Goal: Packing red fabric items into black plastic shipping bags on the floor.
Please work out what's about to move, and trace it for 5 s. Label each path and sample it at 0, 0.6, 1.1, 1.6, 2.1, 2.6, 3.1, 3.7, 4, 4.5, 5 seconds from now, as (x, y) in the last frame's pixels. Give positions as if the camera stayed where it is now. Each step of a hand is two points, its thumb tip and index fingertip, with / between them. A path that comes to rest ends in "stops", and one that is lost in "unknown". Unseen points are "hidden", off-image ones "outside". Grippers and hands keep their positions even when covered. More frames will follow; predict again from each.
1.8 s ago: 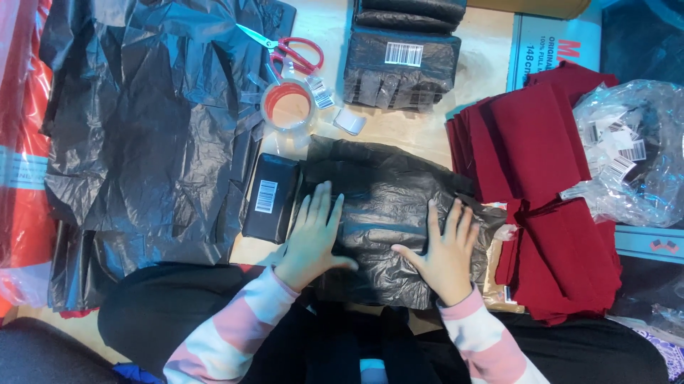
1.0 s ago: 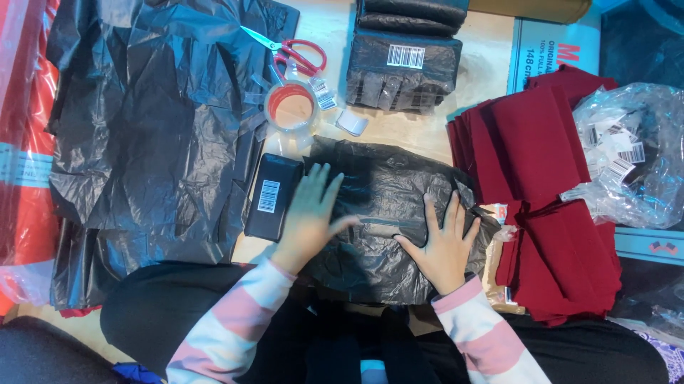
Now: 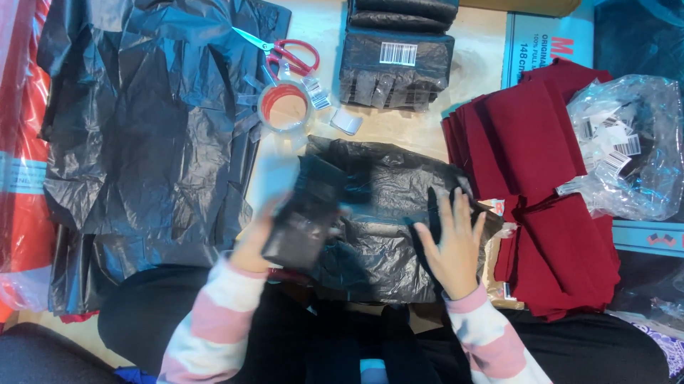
small black plastic-wrapped package: (302, 226) (383, 224) (381, 231) (381, 231) (381, 231) (381, 230) (385, 233) (384, 232) (384, 232) (386, 229) (381, 225)
left hand: (287, 192)/(327, 185) (384, 224)/(380, 185) (393, 237)/(383, 198) (393, 236)/(379, 195) (393, 237)/(379, 194) (393, 236)/(387, 197) (391, 241)/(393, 200) (392, 240)/(390, 199) (390, 241)/(392, 200) (393, 245)/(391, 202) (387, 231)/(375, 189)
right hand: (416, 224)/(439, 191) (403, 225)/(404, 204) (393, 222)/(396, 209) (395, 222)/(394, 210) (396, 218)/(395, 209) (397, 212)/(399, 211) (402, 226)/(403, 223) (397, 226)/(404, 227) (397, 229)/(400, 232) (389, 268)/(384, 257) (513, 244)/(511, 235)

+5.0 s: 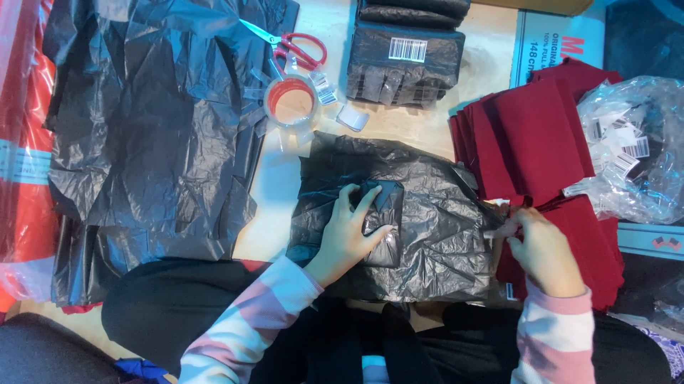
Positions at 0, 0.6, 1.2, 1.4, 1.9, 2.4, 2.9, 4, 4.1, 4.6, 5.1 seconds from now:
crumpled wad of clear tape: (504, 229) (439, 240) (399, 247) (398, 255) (396, 244) (442, 216) (442, 209) stops
left hand: (388, 229)/(377, 187) (413, 257)/(415, 214) (395, 239)/(390, 240) (393, 239)/(395, 242) (388, 229)/(397, 231) (381, 225)/(388, 210) (387, 249)/(388, 204) (387, 251)/(387, 201) (386, 250)/(387, 201) (383, 247)/(385, 201) (379, 248)/(385, 199)
right hand: (514, 243)/(512, 233) (450, 256)/(450, 244) (409, 250)/(409, 234) (398, 262)/(394, 236) (400, 248)/(401, 233) (432, 227)/(443, 211) (392, 243)/(391, 233) (390, 239)/(382, 228) (389, 240)/(384, 229) (380, 238)/(376, 224) (376, 238)/(373, 233)

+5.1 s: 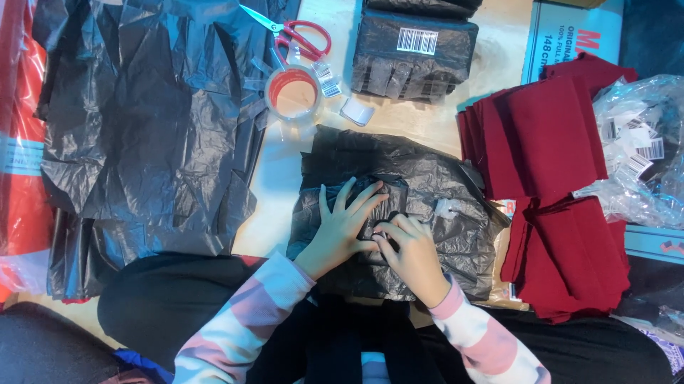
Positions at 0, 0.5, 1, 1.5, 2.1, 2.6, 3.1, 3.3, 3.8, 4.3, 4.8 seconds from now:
left hand: (380, 245)/(388, 195) (380, 243)/(387, 194) (385, 246)/(387, 193) (379, 242)/(388, 195) (386, 246)/(386, 199) (381, 247)/(377, 236) (385, 246)/(377, 237) (387, 242)/(380, 238) (391, 241)/(382, 237) (388, 228)/(376, 233) (386, 237)/(379, 235)
right hand: (377, 236)/(375, 231) (374, 233)/(374, 229) (381, 232)/(380, 230) (374, 235)/(373, 232) (382, 242)/(382, 239) (373, 242)/(384, 238) (386, 241)/(386, 241) (391, 240)/(391, 238) (401, 242)/(398, 241) (428, 227)/(422, 227) (445, 218)/(445, 212)

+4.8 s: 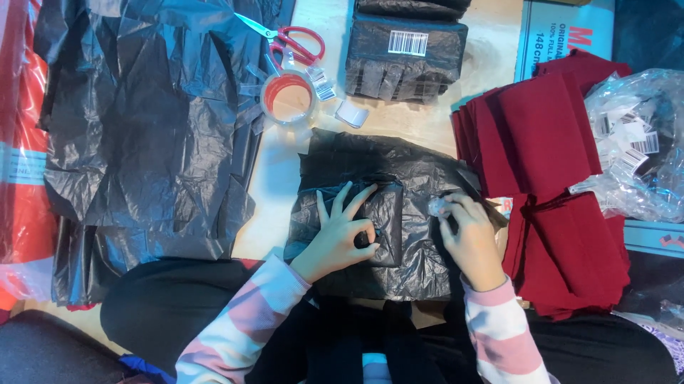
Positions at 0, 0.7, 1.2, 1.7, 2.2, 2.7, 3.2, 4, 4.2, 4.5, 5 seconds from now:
crumpled wad of clear tape: (439, 208) (410, 234) (397, 241) (335, 185) (284, 167) (285, 165) (275, 158) hidden hidden hidden hidden
left hand: (384, 239)/(377, 238) (391, 238)/(394, 216) (394, 249)/(396, 229) (343, 196)/(337, 175) (276, 169)/(285, 157) (266, 176)/(278, 150) (262, 168)/(261, 143) (339, 195)/(346, 188) (372, 225)/(379, 215) (375, 230)/(376, 222) (375, 229)/(374, 226)
right hand: (442, 220)/(442, 214) (421, 238)/(415, 219) (396, 252)/(404, 237) (411, 237)/(430, 217) (388, 244)/(391, 229) (376, 231)/(377, 219) (373, 230)/(376, 220) (377, 233)/(379, 230) (380, 237)/(389, 229) stops

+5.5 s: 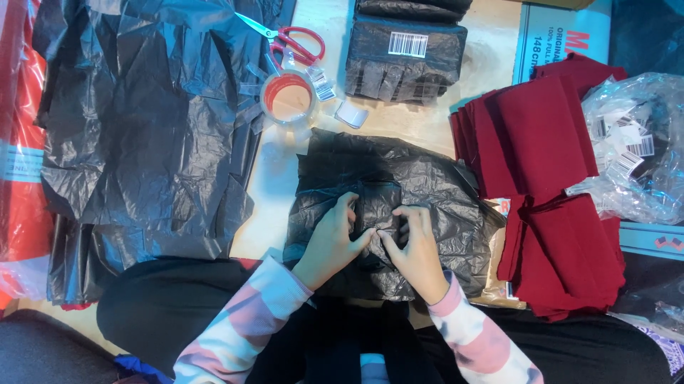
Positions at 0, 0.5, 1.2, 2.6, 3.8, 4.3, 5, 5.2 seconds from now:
small black plastic-wrapped package: (378, 223) (383, 221) (382, 239) (385, 242) (387, 241) (393, 246) (399, 246) (394, 232)
strip of clear tape: hidden hidden hidden hidden hidden (404, 228) (469, 213) (468, 217)
left hand: (368, 230)/(355, 197) (371, 232)/(366, 193) (373, 243)/(382, 227) (369, 250)/(378, 232) (378, 248)/(383, 216) (379, 258)/(391, 238) (383, 256)/(389, 245) (374, 232)/(382, 212)
right hand: (381, 229)/(393, 212) (391, 231)/(414, 219) (381, 241)/(382, 233) (378, 254)/(378, 244) (390, 230)/(387, 234) (414, 223)/(412, 227) (483, 205)/(483, 202) (481, 208)/(478, 206)

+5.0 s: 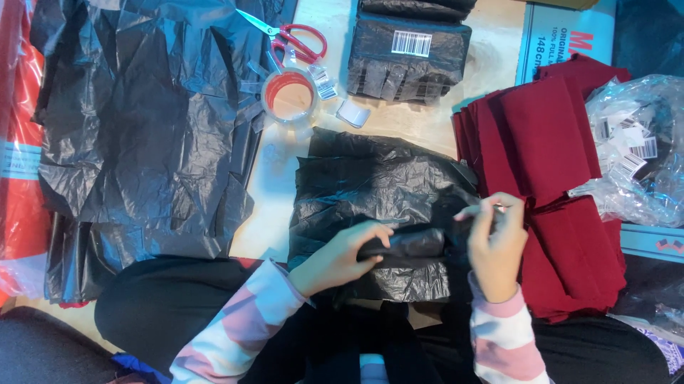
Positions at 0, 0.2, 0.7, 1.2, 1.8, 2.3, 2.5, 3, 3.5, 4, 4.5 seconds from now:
small black plastic-wrapped package: (400, 244) (395, 230) (390, 229) (390, 229) (390, 229) (390, 229) (390, 229) (390, 230) (390, 235) (394, 240) (395, 247)
strip of clear tape: (470, 211) (470, 215) (383, 243) (270, 156) (271, 154) (337, 199) (331, 196) (268, 155) hidden hidden hidden
small folded red fabric: hidden hidden hidden hidden hidden hidden hidden hidden (407, 238) (412, 242) (396, 218)
left hand: (384, 255)/(390, 243) (375, 230)/(383, 209) (377, 238)/(378, 214) (270, 159)/(264, 150) (269, 152)/(265, 145) (351, 205)/(336, 175) (336, 195)/(333, 185) (277, 158)/(262, 141) (265, 150)/(260, 138) (389, 256)/(395, 249) (380, 236)/(380, 212)
right hand: (485, 203)/(484, 200) (483, 207)/(480, 205) (391, 241)/(392, 234) (398, 238)/(401, 226) (399, 238)/(400, 227) (381, 247)/(379, 235) (417, 230)/(407, 222) (410, 246)/(413, 230) (404, 282)/(401, 242) (415, 288)/(411, 277) (409, 286)/(406, 271)

